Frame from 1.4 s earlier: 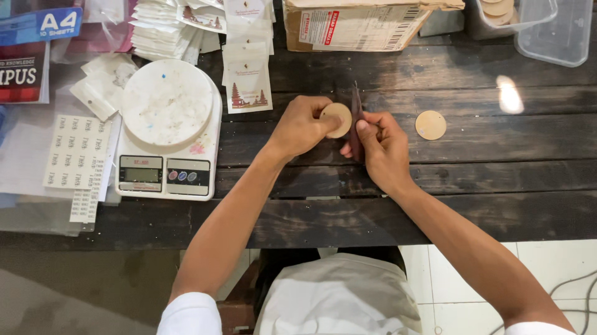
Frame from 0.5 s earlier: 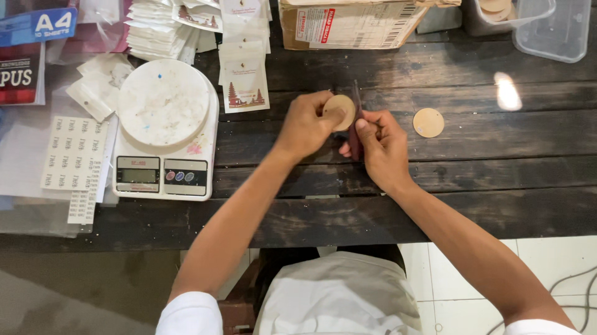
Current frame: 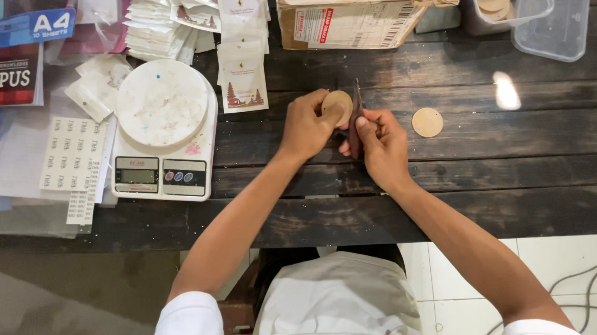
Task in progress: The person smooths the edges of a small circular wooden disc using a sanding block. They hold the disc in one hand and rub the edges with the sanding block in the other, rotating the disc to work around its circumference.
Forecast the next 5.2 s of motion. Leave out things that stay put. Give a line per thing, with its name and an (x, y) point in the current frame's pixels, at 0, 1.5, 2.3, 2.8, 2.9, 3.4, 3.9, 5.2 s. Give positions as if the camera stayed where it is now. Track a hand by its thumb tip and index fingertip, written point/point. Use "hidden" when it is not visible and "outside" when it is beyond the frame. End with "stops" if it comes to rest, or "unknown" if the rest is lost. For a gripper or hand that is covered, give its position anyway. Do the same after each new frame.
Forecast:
round wooden disc: (337, 108) (331, 120) (335, 123) (338, 134) (339, 123) (335, 110) (332, 108) (327, 99)
left hand: (337, 103)/(335, 108) (331, 112)/(332, 120) (337, 122)/(334, 127) (344, 135)/(341, 137) (346, 124)/(345, 128) (335, 101)/(332, 109) (335, 108)/(334, 113) (329, 94)/(328, 107)

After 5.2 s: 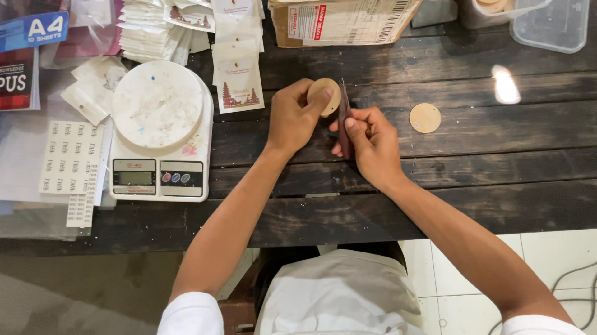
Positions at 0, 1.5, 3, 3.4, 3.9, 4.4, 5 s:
round wooden disc: (324, 97) (328, 100) (332, 112) (335, 111) (333, 110) (328, 113) (331, 120)
left hand: (325, 91)/(325, 105) (334, 99)/(334, 110) (336, 106)/(332, 117) (339, 105)/(335, 115) (340, 105)/(335, 114) (331, 106)/(329, 117) (336, 111)/(335, 123)

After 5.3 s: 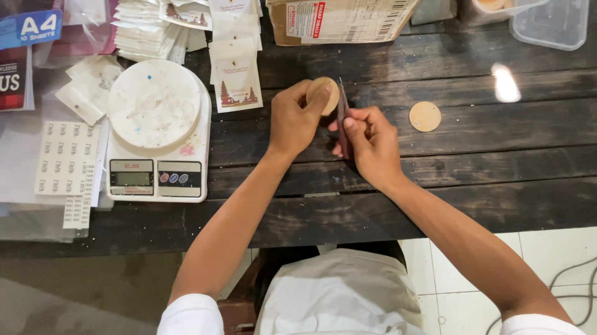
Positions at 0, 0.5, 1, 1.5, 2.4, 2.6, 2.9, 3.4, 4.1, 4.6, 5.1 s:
round wooden disc: (323, 96) (329, 117) (334, 115) (332, 110) (327, 110) (330, 103) (333, 117) (328, 111) (329, 119) (328, 108) (324, 102)
left hand: (324, 94)/(324, 108) (332, 107)/(332, 119) (336, 107)/(334, 118) (335, 103)/(330, 112) (329, 102)/(334, 109) (332, 96)/(335, 100) (338, 110)/(338, 115) (326, 98)/(329, 105) (331, 104)/(329, 116) (326, 99)/(330, 106) (321, 92)/(326, 109)

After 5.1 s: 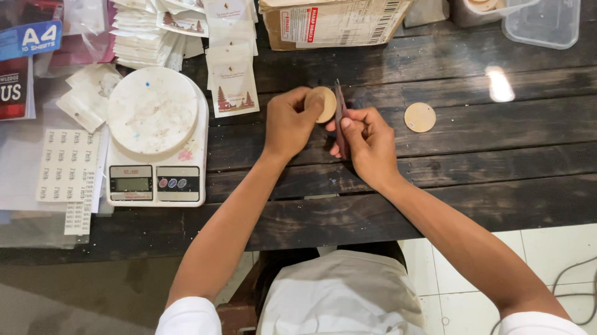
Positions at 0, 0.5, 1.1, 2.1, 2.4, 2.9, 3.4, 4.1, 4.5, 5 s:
round wooden disc: (320, 104) (321, 112) (322, 104) (323, 102) (324, 115) (326, 110) (323, 105) (326, 116) (323, 105) (332, 105)
left hand: (317, 94)/(322, 111) (317, 109)/(320, 120) (317, 100)/(320, 114) (323, 105)/(328, 113) (325, 119)/(325, 127) (328, 111)/(331, 123) (324, 112)/(324, 123) (328, 117)/(326, 131) (323, 105)/(325, 118) (331, 110)/(346, 79)
right hand: (345, 120)/(342, 116) (348, 120)/(344, 117) (343, 122)/(340, 116) (347, 119)/(345, 114) (352, 119)/(348, 114) (350, 120)/(347, 116) (349, 118)/(346, 114) (351, 121)/(347, 117) (347, 120)/(344, 117) (347, 126)/(339, 104)

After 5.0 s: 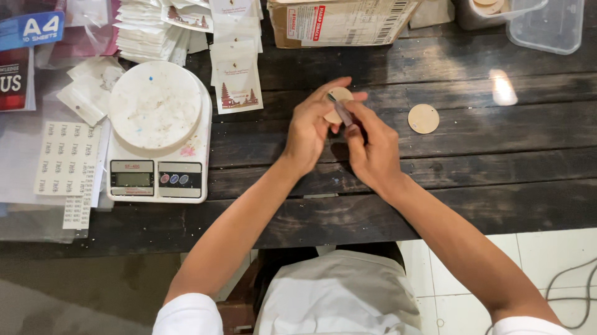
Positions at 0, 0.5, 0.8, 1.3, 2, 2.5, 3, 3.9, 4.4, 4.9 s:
round wooden disc: (337, 104) (316, 123) (319, 117) (323, 121) (326, 126) (325, 124) (324, 125) (315, 121) (318, 124) (323, 122)
folded dark reddish sandpaper: (341, 112) (321, 119) (325, 122) (318, 133) (331, 114) (327, 111) (325, 118) (323, 123) (317, 134) (314, 134)
left hand: (336, 109)/(351, 79) (300, 89)/(333, 92) (300, 86)/(343, 87) (307, 90)/(354, 86) (315, 93)/(364, 93) (311, 89)/(364, 95) (312, 89)/(367, 99) (302, 87)/(348, 76) (313, 101)/(353, 82) (310, 87)/(362, 89)
right hand: (351, 126)/(344, 103) (337, 136)/(326, 118) (342, 136)/(327, 122) (336, 144)/(320, 131) (341, 131)/(333, 118) (337, 134)/(332, 123) (331, 138)/(331, 137) (336, 142)/(323, 128) (332, 149)/(319, 139) (333, 147)/(338, 155)

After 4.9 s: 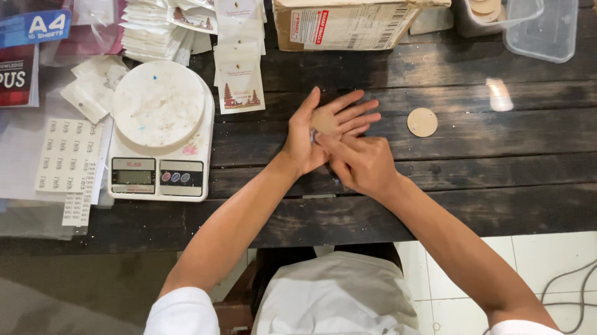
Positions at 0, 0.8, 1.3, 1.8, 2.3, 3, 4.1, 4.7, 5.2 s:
round wooden disc: (325, 124) (317, 125) (316, 122) (319, 125) (320, 125) (321, 125) (322, 128) (318, 125) (312, 122)
folded dark reddish sandpaper: (315, 136) (316, 140) (325, 125) (326, 116) (318, 126) (316, 126) (323, 116) (325, 125) (319, 128)
left hand: (312, 89)/(363, 92) (304, 84)/(355, 84) (312, 90)/(348, 81) (312, 93)/(350, 85) (315, 92)/(357, 89) (315, 91)/(357, 89) (318, 92)/(361, 89) (309, 88)/(356, 87) (299, 79)/(354, 79)
right hand: (333, 148)/(338, 157) (330, 151)/(334, 157) (339, 139)/(327, 126) (336, 139)/(333, 138) (328, 147)/(324, 148) (334, 142)/(322, 119) (342, 136)/(326, 113) (340, 136)/(326, 126) (335, 147)/(320, 135)

